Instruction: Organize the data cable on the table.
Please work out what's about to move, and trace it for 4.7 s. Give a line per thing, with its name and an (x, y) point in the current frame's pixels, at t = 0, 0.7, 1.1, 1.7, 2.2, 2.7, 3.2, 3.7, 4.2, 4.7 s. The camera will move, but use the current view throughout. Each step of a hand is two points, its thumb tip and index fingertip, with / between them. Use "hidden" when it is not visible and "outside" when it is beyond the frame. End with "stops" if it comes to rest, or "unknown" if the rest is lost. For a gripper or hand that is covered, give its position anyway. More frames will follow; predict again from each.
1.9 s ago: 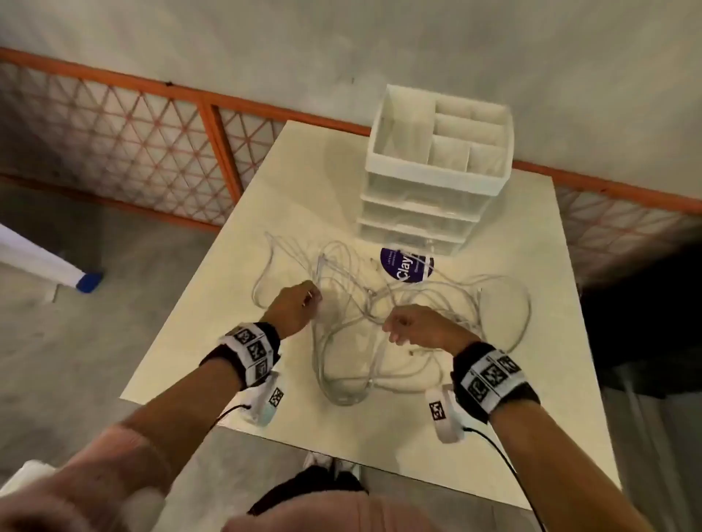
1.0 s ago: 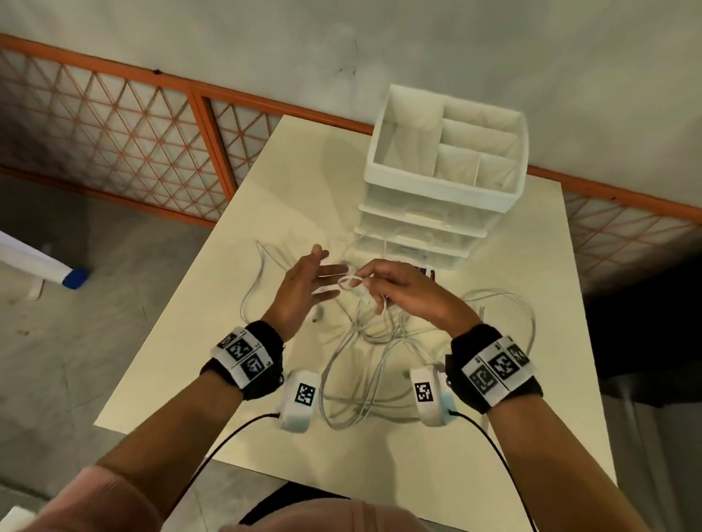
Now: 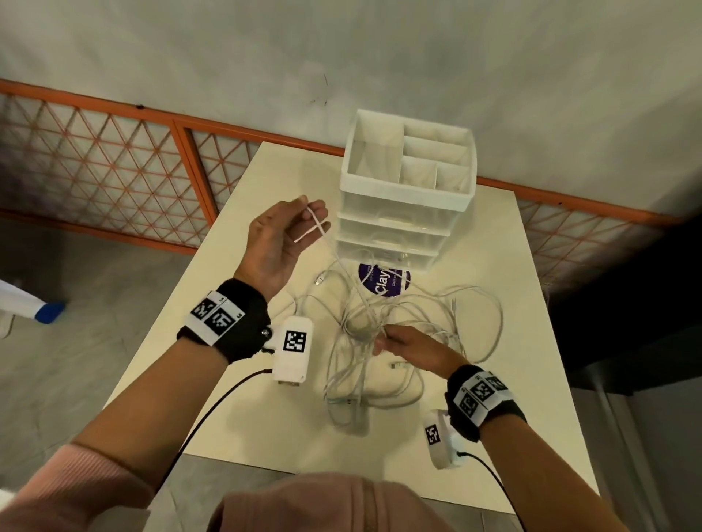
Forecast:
bunch of white data cables: (367, 324) (388, 307) (383, 306) (409, 328) (405, 326) (398, 336) (385, 335) (363, 350) (371, 335) (374, 330)
left hand: (304, 202)/(308, 213) (405, 231)/(403, 256) (357, 115)/(369, 146) (405, 244)/(389, 222) (363, 197)/(361, 182) (335, 365)/(323, 370) (339, 423)/(322, 426) (332, 330)/(323, 340) (374, 277)/(378, 290) (328, 224)/(321, 249)
right hand: (377, 341)/(375, 354) (400, 190)/(414, 175) (388, 286)/(386, 297) (416, 244)/(407, 265) (435, 317)/(431, 332) (466, 354)/(461, 370) (405, 385)/(406, 381) (381, 333)/(390, 332) (346, 348)/(349, 318) (395, 327)/(397, 339)

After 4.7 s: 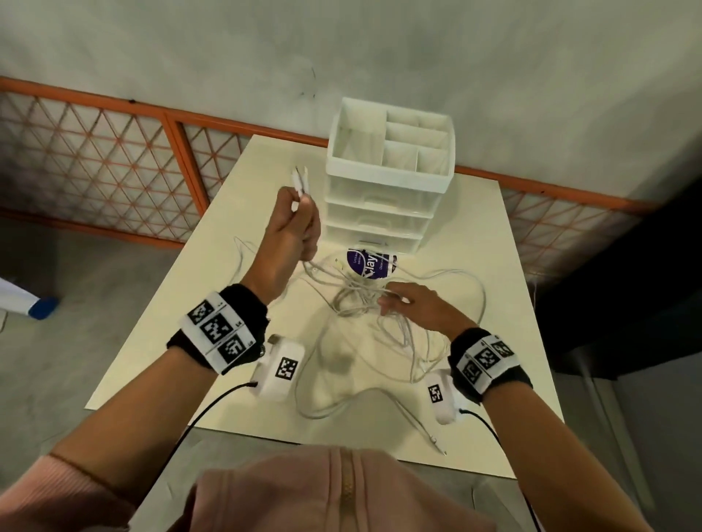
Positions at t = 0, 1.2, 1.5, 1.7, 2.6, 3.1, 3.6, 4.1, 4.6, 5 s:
bunch of white data cables: (356, 298) (372, 300) (373, 302) (371, 297) (372, 304) (369, 326) (362, 336) (359, 337) (353, 318) (365, 321)
left hand: (311, 195)/(303, 216) (377, 257)/(376, 227) (362, 205)/(357, 210) (324, 165)/(322, 175) (332, 180)/(322, 186) (343, 325)/(318, 339) (347, 388)/(324, 391) (368, 280)/(354, 300) (264, 220)/(265, 247) (371, 283)/(372, 290)
right hand: (378, 300)/(380, 311) (383, 224)/(382, 258) (388, 237)/(392, 249) (389, 285)/(396, 287) (404, 239)/(404, 247) (420, 331)/(429, 373) (405, 377)/(413, 376) (367, 302)/(376, 301) (406, 332)/(420, 345) (378, 269)/(378, 292)

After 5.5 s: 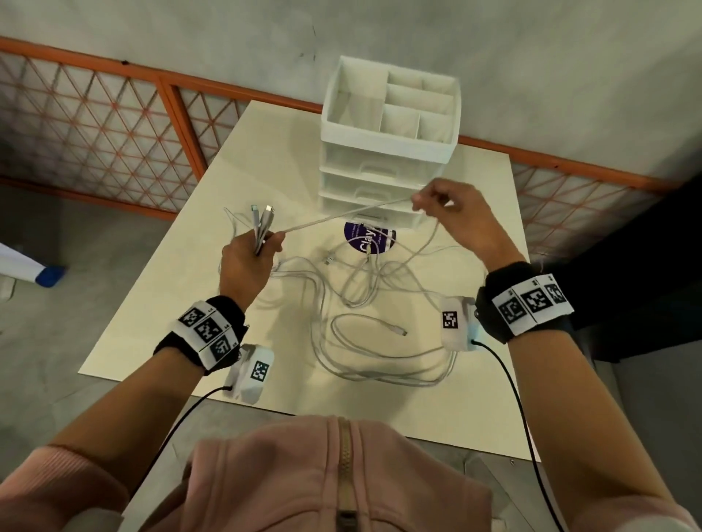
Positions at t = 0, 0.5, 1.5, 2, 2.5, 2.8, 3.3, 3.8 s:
bunch of white data cables: (346, 291) (347, 300) (328, 305) (324, 287) (322, 300) (323, 297) (319, 314) (316, 316)
left hand: (281, 232)/(279, 249) (298, 284)/(295, 282) (331, 244)/(333, 269) (268, 202)/(256, 228) (328, 240)/(321, 264) (297, 255)/(275, 277) (297, 308)/(279, 316) (303, 278)/(276, 281)
right hand: (411, 198)/(415, 211) (417, 287)/(428, 305) (338, 220)/(343, 213) (397, 299)/(408, 304) (375, 241)/(380, 267) (429, 243)/(452, 280) (411, 349)/(421, 354) (347, 304)/(353, 299)

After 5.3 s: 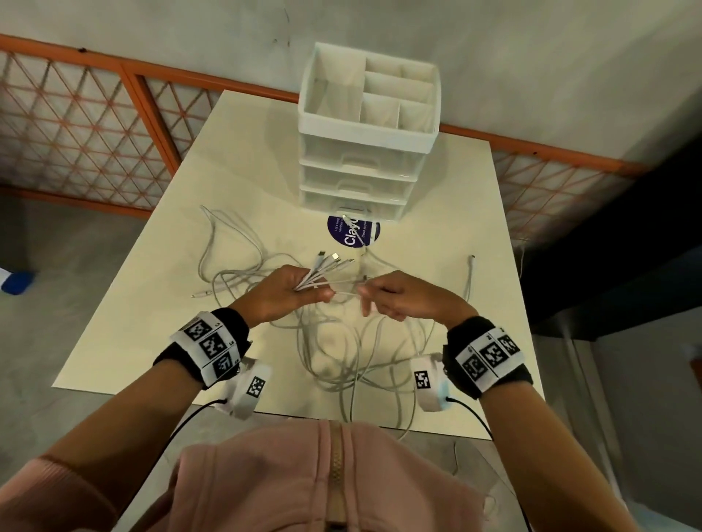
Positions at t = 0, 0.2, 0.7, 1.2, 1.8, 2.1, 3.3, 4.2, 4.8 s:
bunch of white data cables: (346, 329) (339, 324) (315, 334) (305, 328) (309, 306) (311, 314) (308, 307) (307, 302) (311, 307)
left hand: (330, 294)/(332, 295) (304, 304)/(299, 304) (301, 290)/(283, 300) (287, 265)/(278, 281) (312, 222)/(330, 234) (330, 236)/(338, 253) (334, 229)/(347, 246) (330, 222)/(336, 253) (349, 223)/(351, 246)
right hand: (357, 285)/(365, 314) (419, 295)/(433, 326) (398, 298)/(405, 304) (350, 270)/(353, 272) (313, 253)/(323, 251) (338, 204)/(350, 199) (334, 214)/(327, 208) (339, 199)/(327, 201) (333, 200)/(330, 199)

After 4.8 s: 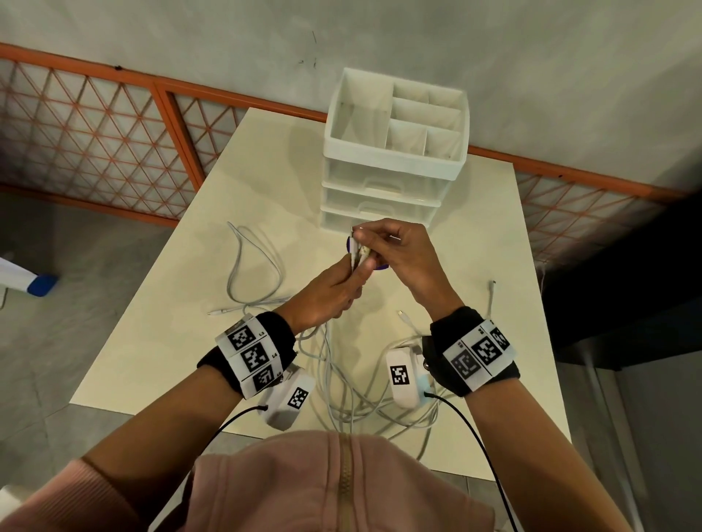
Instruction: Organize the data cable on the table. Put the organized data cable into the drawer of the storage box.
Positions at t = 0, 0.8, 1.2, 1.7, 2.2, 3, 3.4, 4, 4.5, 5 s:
bunch of white data cables: (331, 340) (354, 279) (394, 265) (391, 234) (395, 256) (392, 192) (347, 298) (358, 275) (370, 278) (393, 220)
left hand: (373, 256)/(375, 279) (283, 165)/(277, 207) (359, 279)/(340, 287) (300, 217)/(292, 236) (379, 247)/(384, 242) (322, 182)/(318, 203) (308, 186)/(296, 224) (307, 191)/(308, 212) (339, 202)/(372, 255) (351, 174)/(337, 213)
right hand: (358, 231)/(355, 229) (348, 294)/(367, 304) (379, 255)/(400, 259) (431, 250)/(433, 269) (394, 228)/(389, 263) (468, 216)/(484, 231) (412, 312)/(421, 282) (346, 223)/(366, 258) (364, 201)/(395, 233) (403, 214)/(410, 253)

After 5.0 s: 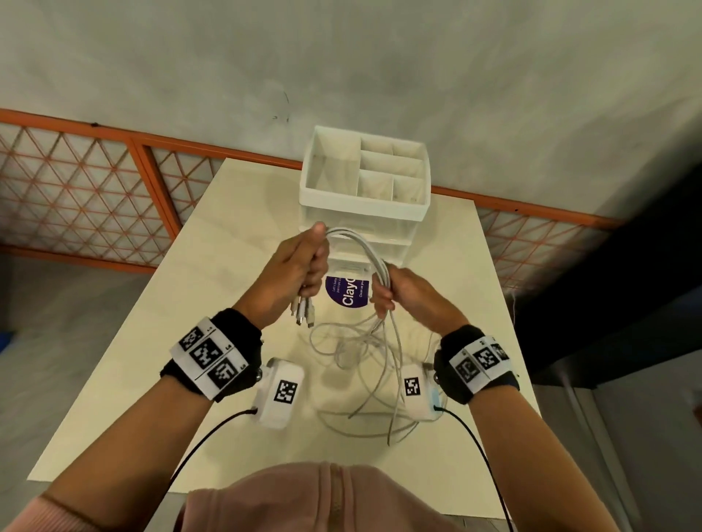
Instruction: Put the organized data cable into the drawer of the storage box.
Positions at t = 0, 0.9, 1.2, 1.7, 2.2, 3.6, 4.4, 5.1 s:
bunch of white data cables: (367, 263) (349, 277) (330, 282) (326, 268) (333, 290) (365, 276) (366, 261) (342, 264)
left hand: (326, 224)/(315, 260) (347, 238)/(347, 254) (303, 214)/(313, 232) (272, 203)/(282, 219) (296, 204)/(299, 229) (374, 255)/(365, 279) (365, 258)/(356, 288) (356, 238)/(348, 266)
right hand: (376, 256)/(386, 292) (355, 259)/(347, 296) (337, 283)/(330, 310) (353, 283)/(337, 260) (387, 301)/(366, 288) (391, 289)/(396, 290) (397, 264)/(413, 268) (361, 265)/(349, 282)

